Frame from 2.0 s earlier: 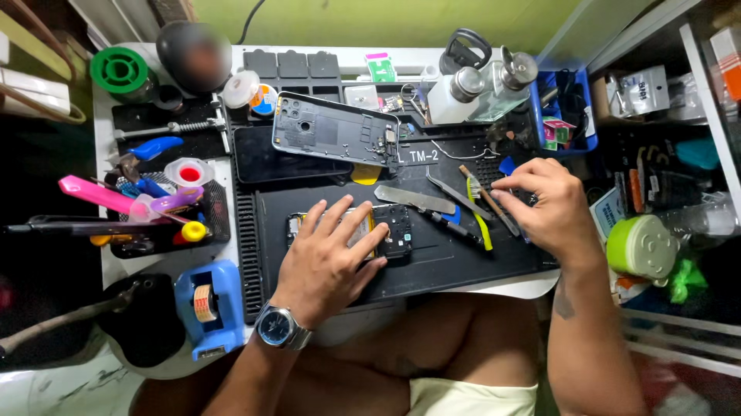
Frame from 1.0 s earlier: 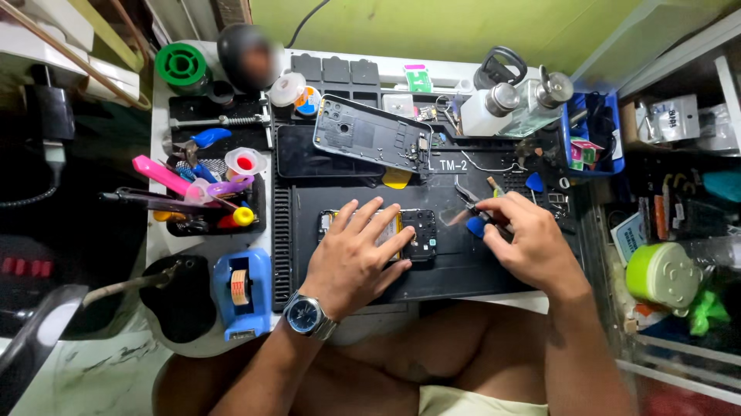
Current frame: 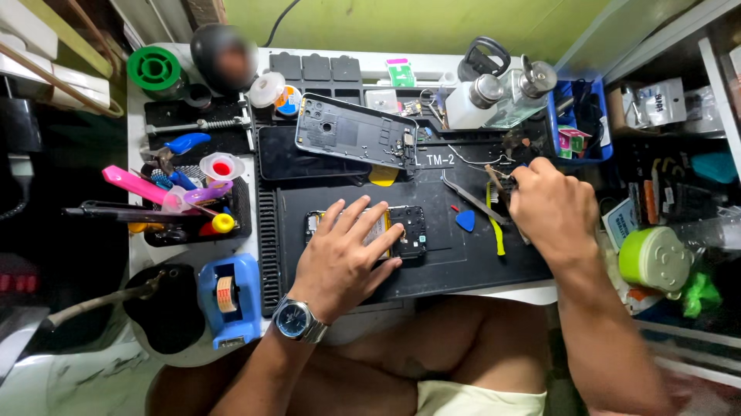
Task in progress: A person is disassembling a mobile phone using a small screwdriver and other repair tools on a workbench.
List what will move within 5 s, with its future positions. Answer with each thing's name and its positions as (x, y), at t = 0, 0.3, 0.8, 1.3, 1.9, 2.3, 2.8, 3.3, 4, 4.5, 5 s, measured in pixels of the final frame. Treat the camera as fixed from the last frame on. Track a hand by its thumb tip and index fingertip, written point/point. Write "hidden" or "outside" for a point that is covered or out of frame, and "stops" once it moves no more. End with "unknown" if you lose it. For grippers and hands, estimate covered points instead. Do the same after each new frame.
small silver and black screwdriver: (509, 181) (519, 174) (535, 155) (459, 128) (381, 133) (375, 136) (461, 162) (472, 197) (468, 194) (465, 188) (464, 187)
right hand: (521, 190)/(523, 188) (518, 181)/(519, 170) (535, 160)/(520, 162) (430, 125)/(422, 106) (358, 142)/(349, 138) (353, 148)/(345, 147) (428, 170)/(414, 166) (447, 196)/(455, 194) (447, 197)/(461, 193) (446, 192)/(462, 183) (445, 191)/(460, 183)

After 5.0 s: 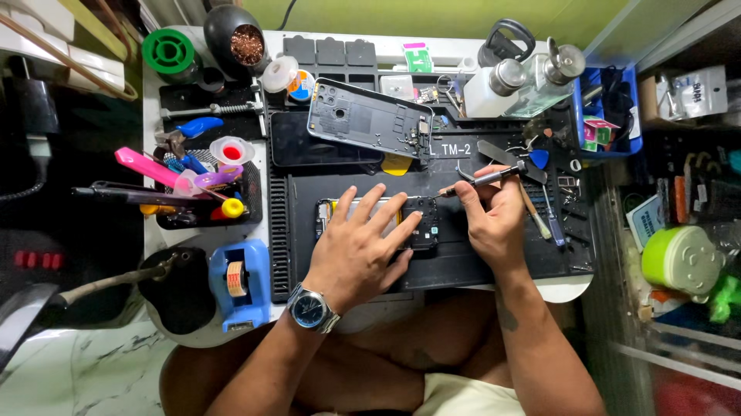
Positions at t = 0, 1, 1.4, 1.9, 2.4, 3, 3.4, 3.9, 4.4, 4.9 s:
small silver and black screwdriver: (480, 179) (477, 186) (460, 188) (452, 186) (444, 189) (445, 190) (448, 187) (445, 185) (458, 179) (461, 133)
right hand: (461, 183)/(477, 175) (449, 190)/(465, 188) (449, 189)/(451, 168) (445, 185)/(434, 159) (438, 183)/(423, 170) (442, 183)/(421, 173) (438, 189)/(422, 158) (439, 189)/(425, 168) (444, 187)/(443, 144) (447, 135)/(445, 130)

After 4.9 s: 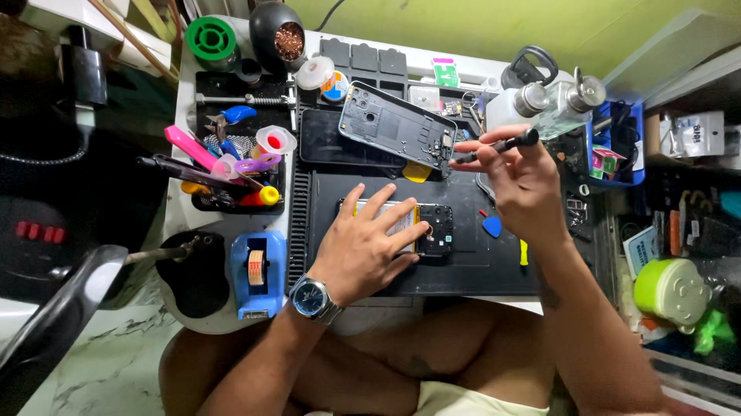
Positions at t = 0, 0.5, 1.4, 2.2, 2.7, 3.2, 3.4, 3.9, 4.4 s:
small silver and black screwdriver: (496, 147) (469, 147) (501, 160) (481, 195) (480, 195) (481, 197) (479, 199) (479, 202) (474, 204)
right hand: (482, 147)/(480, 142) (458, 148)/(458, 143) (473, 165)/(485, 157) (460, 195)/(490, 188) (460, 195)/(489, 187) (457, 198)/(490, 190) (458, 199)/(491, 190) (457, 201)/(491, 194) (452, 204)/(484, 197)

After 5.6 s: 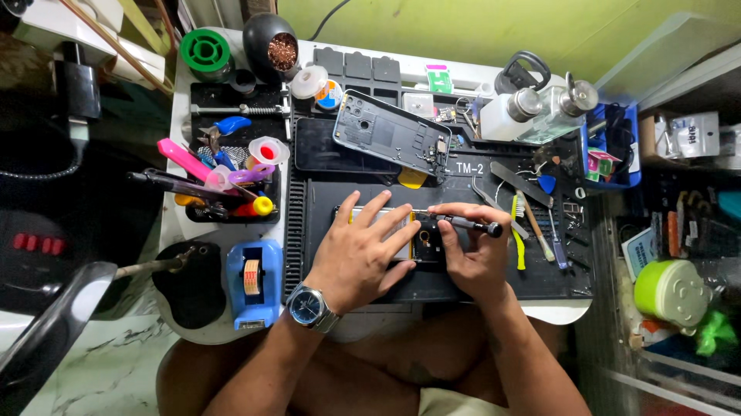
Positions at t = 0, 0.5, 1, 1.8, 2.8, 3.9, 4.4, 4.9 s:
small silver and black screwdriver: (460, 221) (449, 212) (425, 209) (429, 208) (435, 202) (438, 210) (447, 195) (466, 158)
right hand: (438, 221)/(465, 215) (433, 204)/(465, 212) (432, 199)/(451, 199) (428, 196)/(456, 192) (429, 208)/(434, 198) (441, 194)/(435, 188) (433, 208)/(434, 200) (448, 171)/(453, 159)

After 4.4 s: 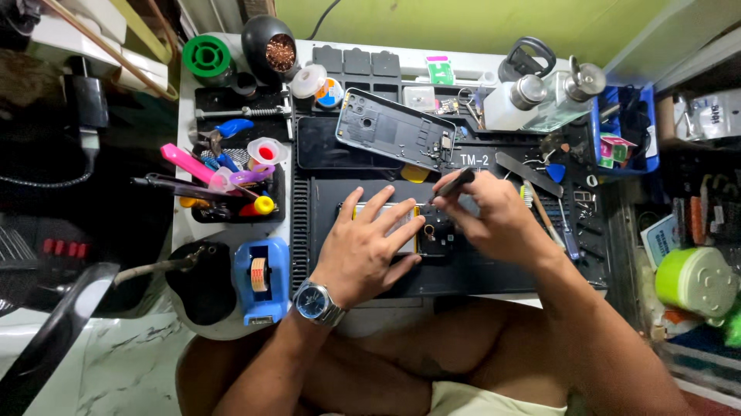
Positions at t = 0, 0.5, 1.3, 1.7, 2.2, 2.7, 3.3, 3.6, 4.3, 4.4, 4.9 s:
small silver and black screwdriver: (450, 187) (468, 150) (466, 147) (503, 210) (494, 214) (492, 217) (493, 212) (495, 212) (492, 210) (490, 208) (469, 189)
right hand: (437, 202)/(438, 193) (450, 163)/(455, 151) (437, 156)/(447, 148) (478, 208)/(487, 202) (466, 213)/(473, 208) (464, 214)/(472, 210) (470, 210)/(477, 207) (470, 209)/(477, 208) (463, 208)/(475, 207) (459, 208)/(468, 202) (463, 182)/(460, 172)

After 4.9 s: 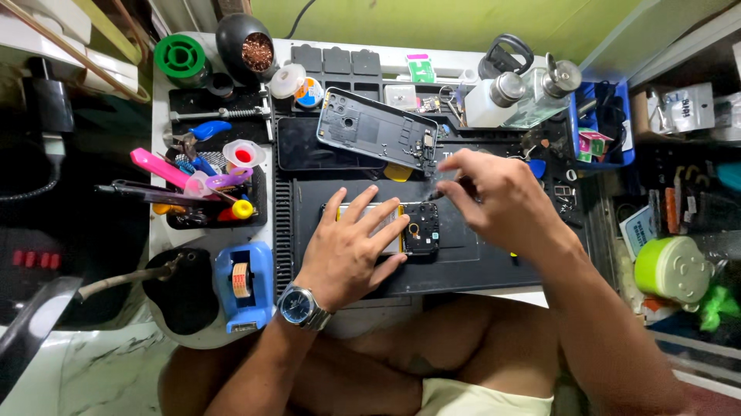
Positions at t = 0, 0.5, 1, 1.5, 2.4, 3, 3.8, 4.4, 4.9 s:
small silver and black screwdriver: (452, 187) (433, 197) (432, 201) (436, 197) (440, 196) (434, 200) (436, 194) (454, 155) (425, 150)
right hand: (446, 181)/(442, 171) (433, 181)/(418, 169) (432, 189)/(404, 161) (445, 180)/(421, 167) (440, 187)/(413, 157) (439, 190)/(417, 171) (439, 187)/(414, 165) (444, 165)/(449, 123) (416, 155)/(419, 119)

